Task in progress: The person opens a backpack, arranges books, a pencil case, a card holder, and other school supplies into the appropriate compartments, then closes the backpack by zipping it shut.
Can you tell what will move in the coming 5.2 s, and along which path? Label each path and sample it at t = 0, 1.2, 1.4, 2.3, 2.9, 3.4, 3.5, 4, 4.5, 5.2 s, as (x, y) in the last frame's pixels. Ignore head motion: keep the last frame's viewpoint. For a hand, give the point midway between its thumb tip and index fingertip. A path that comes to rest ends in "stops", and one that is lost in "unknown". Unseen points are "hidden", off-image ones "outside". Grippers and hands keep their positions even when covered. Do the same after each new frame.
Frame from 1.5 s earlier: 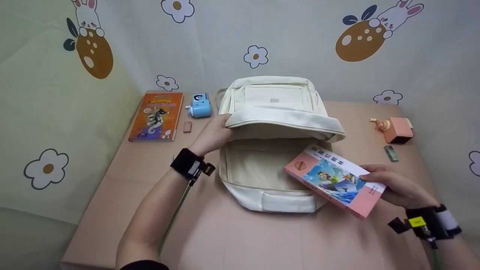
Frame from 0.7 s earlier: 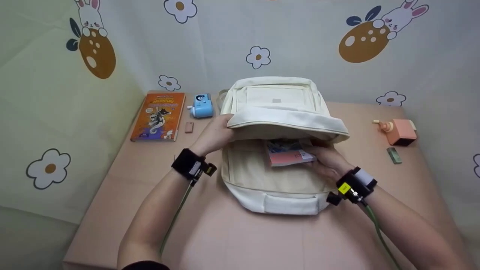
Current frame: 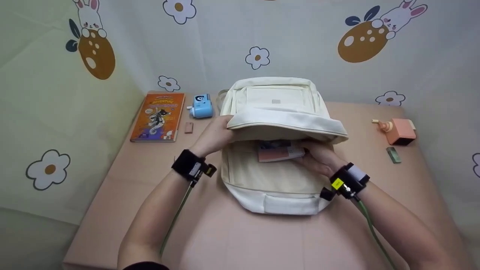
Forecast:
orange book: (158, 117) (158, 117) (158, 117) (158, 117) (158, 117) (158, 117) (158, 117) (159, 116) (158, 123) (157, 133)
left hand: (235, 132) (236, 133) (234, 134) (239, 121) (231, 122) (173, 119) (168, 123) (163, 128) (163, 135) (157, 148)
right hand: (290, 143) (327, 137) (319, 138) (323, 132) stops

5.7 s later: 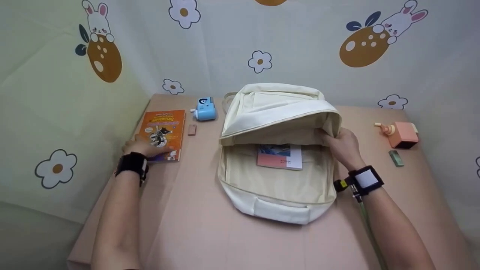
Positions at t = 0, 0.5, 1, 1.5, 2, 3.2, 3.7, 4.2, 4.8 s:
orange book: (160, 135) (159, 133) (162, 118) (202, 112) (277, 163) (274, 156) (277, 151) (281, 152) (282, 164)
left hand: (152, 146) (141, 144) (138, 127) (172, 117) (242, 155) (251, 158) (258, 148) (257, 151) (228, 157)

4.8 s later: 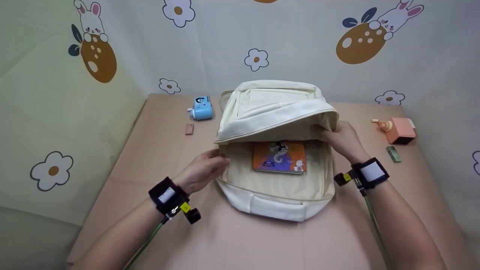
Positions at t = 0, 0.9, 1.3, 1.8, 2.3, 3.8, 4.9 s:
left hand: (225, 156) (235, 148) (238, 155) (237, 164) (238, 171) (246, 177) (222, 144)
right hand: (314, 134) (314, 139) (319, 152) (321, 165) (318, 174) (281, 193) (274, 202)

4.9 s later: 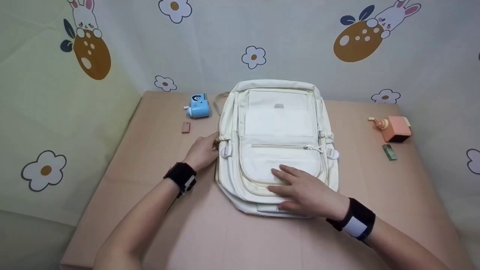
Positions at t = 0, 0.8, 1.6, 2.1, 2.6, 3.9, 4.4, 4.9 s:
left hand: (219, 142) (213, 149) (211, 166) (212, 167) (211, 167) (213, 177) (213, 174) (212, 179)
right hand: (272, 200) (269, 200) (270, 200) (256, 199) (240, 196) (255, 205) (256, 202) (256, 200)

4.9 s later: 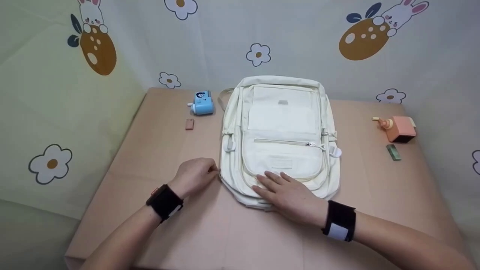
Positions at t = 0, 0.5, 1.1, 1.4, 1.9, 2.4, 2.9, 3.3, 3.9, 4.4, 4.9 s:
left hand: (215, 176) (217, 185) (217, 183) (217, 184) (219, 188) (225, 194) (238, 202) (236, 202) (239, 202) (261, 203) (252, 196)
right hand: (258, 197) (258, 198) (276, 195) (291, 194) (293, 186) (294, 182) (294, 183) (305, 188) (314, 188) stops

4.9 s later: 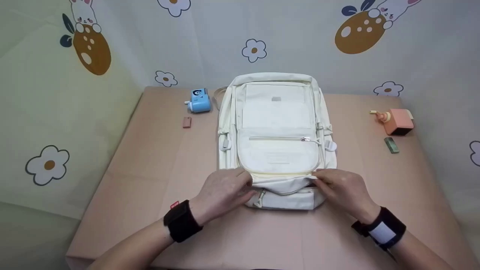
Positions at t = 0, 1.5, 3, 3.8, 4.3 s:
left hand: (249, 192) (246, 175) (245, 177) (261, 182) (259, 181)
right hand: (310, 180) (259, 192) (285, 192) (290, 192) (306, 195)

